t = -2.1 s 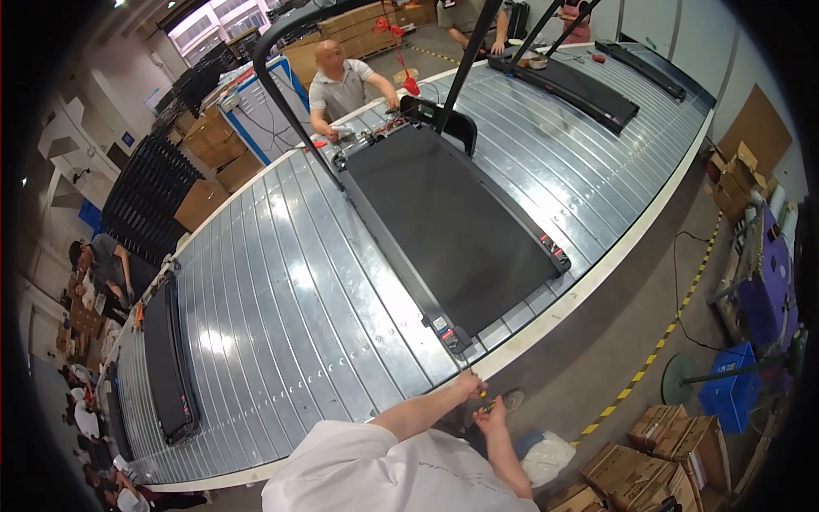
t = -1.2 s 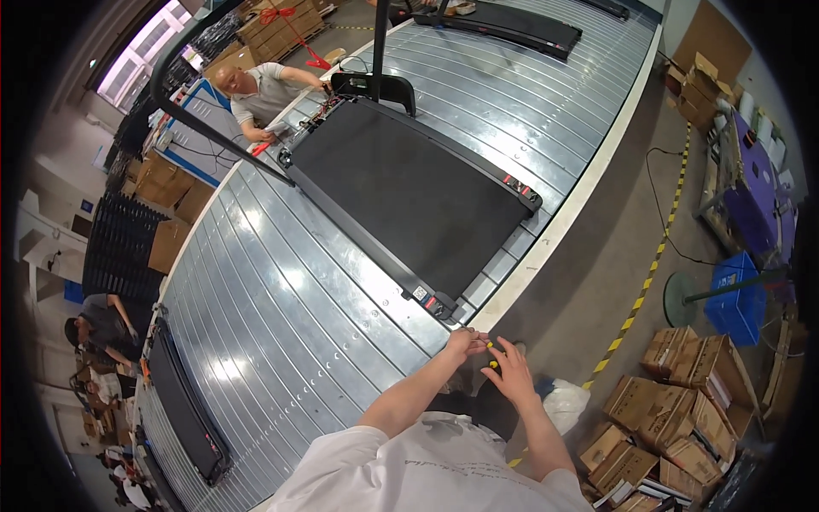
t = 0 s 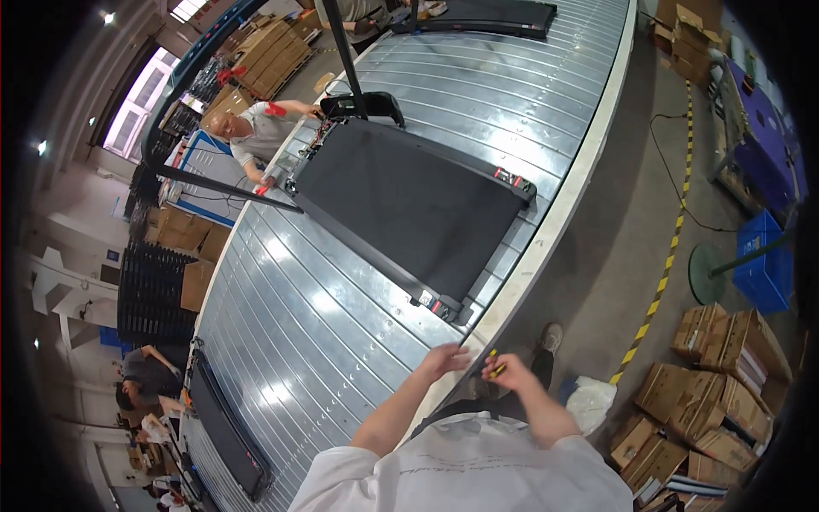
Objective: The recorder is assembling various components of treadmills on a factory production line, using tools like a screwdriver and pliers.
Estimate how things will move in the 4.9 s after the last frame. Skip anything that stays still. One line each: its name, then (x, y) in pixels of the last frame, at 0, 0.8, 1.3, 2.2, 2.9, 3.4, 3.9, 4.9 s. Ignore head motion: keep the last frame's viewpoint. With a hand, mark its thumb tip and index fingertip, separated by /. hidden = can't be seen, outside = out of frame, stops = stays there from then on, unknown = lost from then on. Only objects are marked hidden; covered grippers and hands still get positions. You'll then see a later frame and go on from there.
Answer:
yellow and black T-handle wrench: (491, 365) (561, 219) (575, 181) (578, 175) (581, 220) hidden hidden hidden
left hand: (451, 355)/(455, 354) (472, 366)/(475, 360) (493, 337)/(491, 337) (498, 361)/(493, 360) (490, 369)/(484, 363) (509, 404)/(506, 402) (503, 396)/(501, 393) (500, 395)/(498, 391)
right hand: (496, 364)/(489, 361) (565, 232)/(566, 230) (586, 192)/(583, 184) (593, 185)/(588, 180) (589, 226)/(593, 220) (553, 236)/(560, 233) (558, 240)/(565, 237) (579, 221)/(584, 222)

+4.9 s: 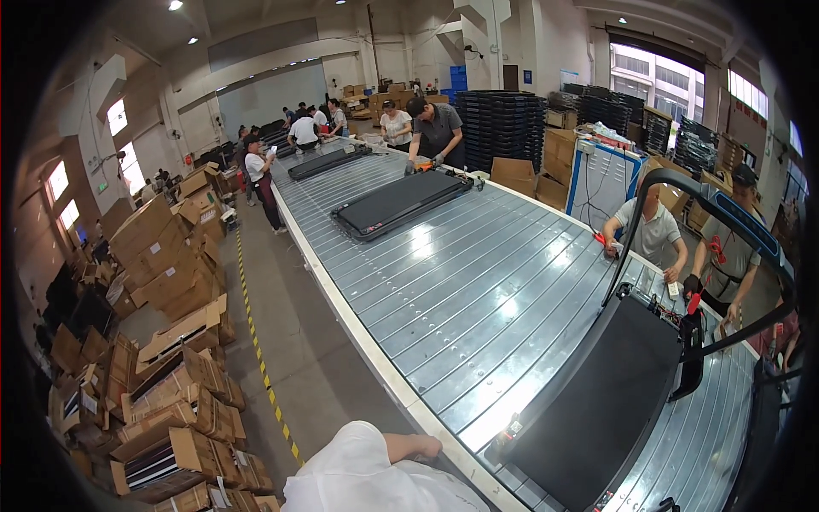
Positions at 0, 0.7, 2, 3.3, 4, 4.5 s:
yellow and black T-handle wrench: hidden hidden outside hidden (344, 491) hidden
red safety key with cord: (717, 250) (717, 250) (717, 250) (759, 263) (391, 384) (391, 329)
left hand: (432, 455)/(434, 454) (406, 454)/(408, 452) (391, 449)/(395, 448) outside (355, 505)/(354, 503) (315, 479)/(318, 481)
right hand: outside outside outside (747, 246)/(745, 244) (434, 359)/(429, 361) (419, 337)/(415, 337)

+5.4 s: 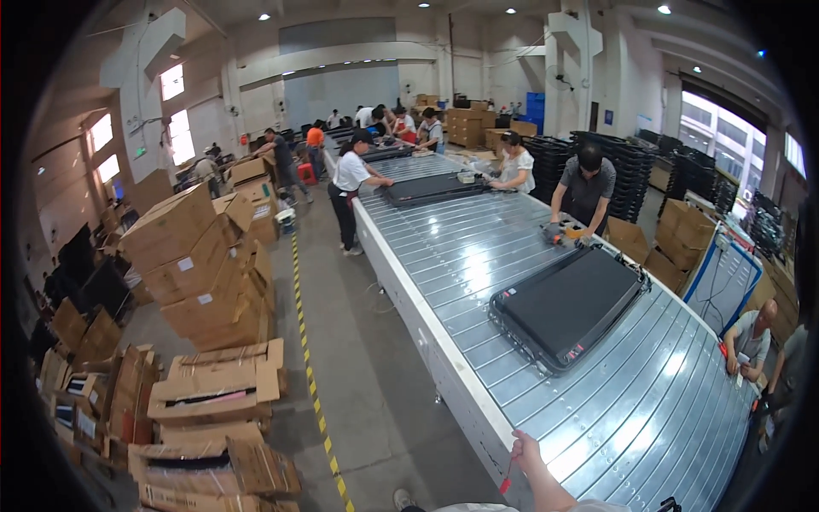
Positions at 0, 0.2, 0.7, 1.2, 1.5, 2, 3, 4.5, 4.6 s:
yellow and black T-handle wrench: hidden hidden (378, 429) (410, 389) (469, 370) (495, 358) (523, 359) (537, 357) (537, 359)
red safety key with cord: (511, 461) (498, 442) (515, 431) (506, 437) (518, 459) (505, 441) (482, 437) (455, 449) (454, 451)
left hand: (354, 496)/(351, 496) (348, 474)/(346, 475) (377, 439)/(378, 443) (414, 390)/(411, 391) (466, 372)/(467, 373) (488, 358)/(491, 359) (513, 359)/(523, 361) (521, 356)/(532, 352) (522, 356)/(533, 353)
right hand: (518, 430)/(513, 431) (504, 416)/(495, 416) (522, 411)/(518, 406) (532, 418)/(528, 416) (534, 438)/(532, 433) (524, 417)/(524, 415) (495, 434)/(496, 431) (468, 436)/(469, 434) (468, 440)/(469, 438)

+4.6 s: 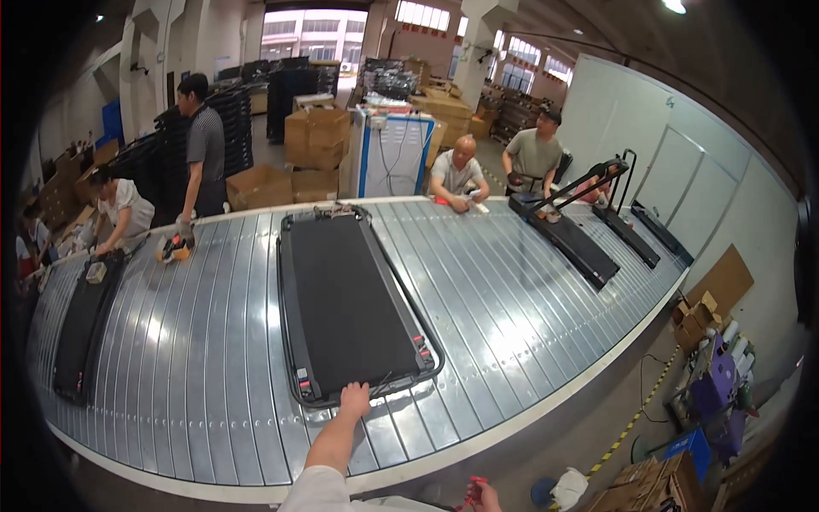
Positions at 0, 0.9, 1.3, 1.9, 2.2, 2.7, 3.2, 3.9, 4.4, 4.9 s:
yellow and black T-handle wrench: (375, 387) (371, 421) (374, 424) outside outside (336, 486) (352, 472) (339, 490) outside outside
red safety key with cord: (475, 490) (462, 468) (456, 459) (478, 452) (478, 462) (456, 449) (459, 444) (440, 463) (455, 471) (461, 475)
left hand: (364, 402)/(364, 387) (377, 438)/(378, 420) (377, 436)/(375, 425) outside outside (344, 483)/(345, 477) (348, 477)/(347, 476) (341, 499)/(337, 494) outside outside
right hand: (476, 480)/(471, 479) (435, 435)/(434, 441) (451, 445)/(451, 451) (474, 457)/(471, 457) (469, 466)/(468, 469) (445, 457)/(442, 461) (454, 451)/(451, 457) (426, 467)/(424, 472) (435, 484)/(432, 487) (449, 483)/(446, 486)

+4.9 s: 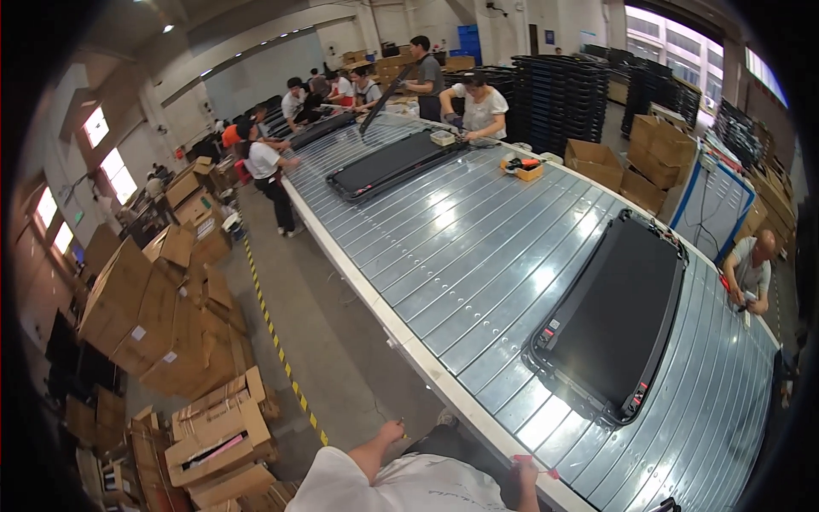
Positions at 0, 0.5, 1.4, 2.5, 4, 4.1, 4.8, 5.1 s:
yellow and black T-handle wrench: (401, 431) (472, 408) (479, 400) (557, 480) (548, 473) (546, 472) (546, 478) (549, 480)
red safety key with cord: (534, 466) (529, 475) (475, 417) (565, 511) (547, 502) stops
left hand: (406, 423)/(403, 424) (478, 421)/(478, 419) (481, 403)/(479, 407) (564, 490)/(557, 480) (553, 484)/(553, 484) (551, 484)/(550, 486) stops
right hand: (522, 459)/(517, 459) (518, 467)/(512, 467) (472, 418)/(470, 424) (567, 498)/(562, 505) (551, 500)/(546, 503) stops

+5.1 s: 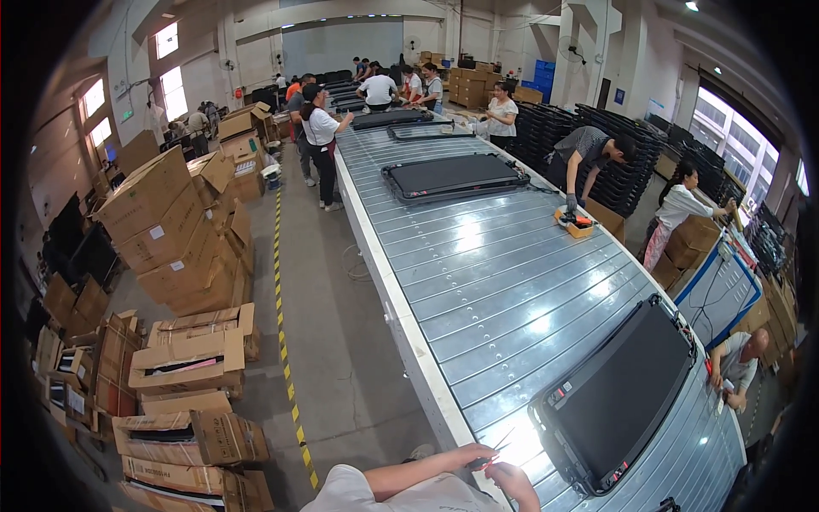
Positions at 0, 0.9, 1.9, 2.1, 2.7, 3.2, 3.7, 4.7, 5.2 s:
yellow and black T-handle wrench: (495, 448) (550, 476) (645, 482) (643, 453) (633, 412) outside outside outside outside
red safety key with cord: (486, 467) (576, 489) (641, 490) (642, 459) (633, 416) outside hidden outside outside
left hand: (497, 451)/(494, 460) (553, 471)/(550, 477) (648, 484)/(640, 484) (646, 455)/(638, 456) (634, 418)/(630, 416) outside unknown
right hand: (492, 469)/(487, 470) (578, 492)/(568, 490) (643, 494)/(638, 492) (646, 461)/(640, 461) (637, 419)/(630, 421) outside unknown

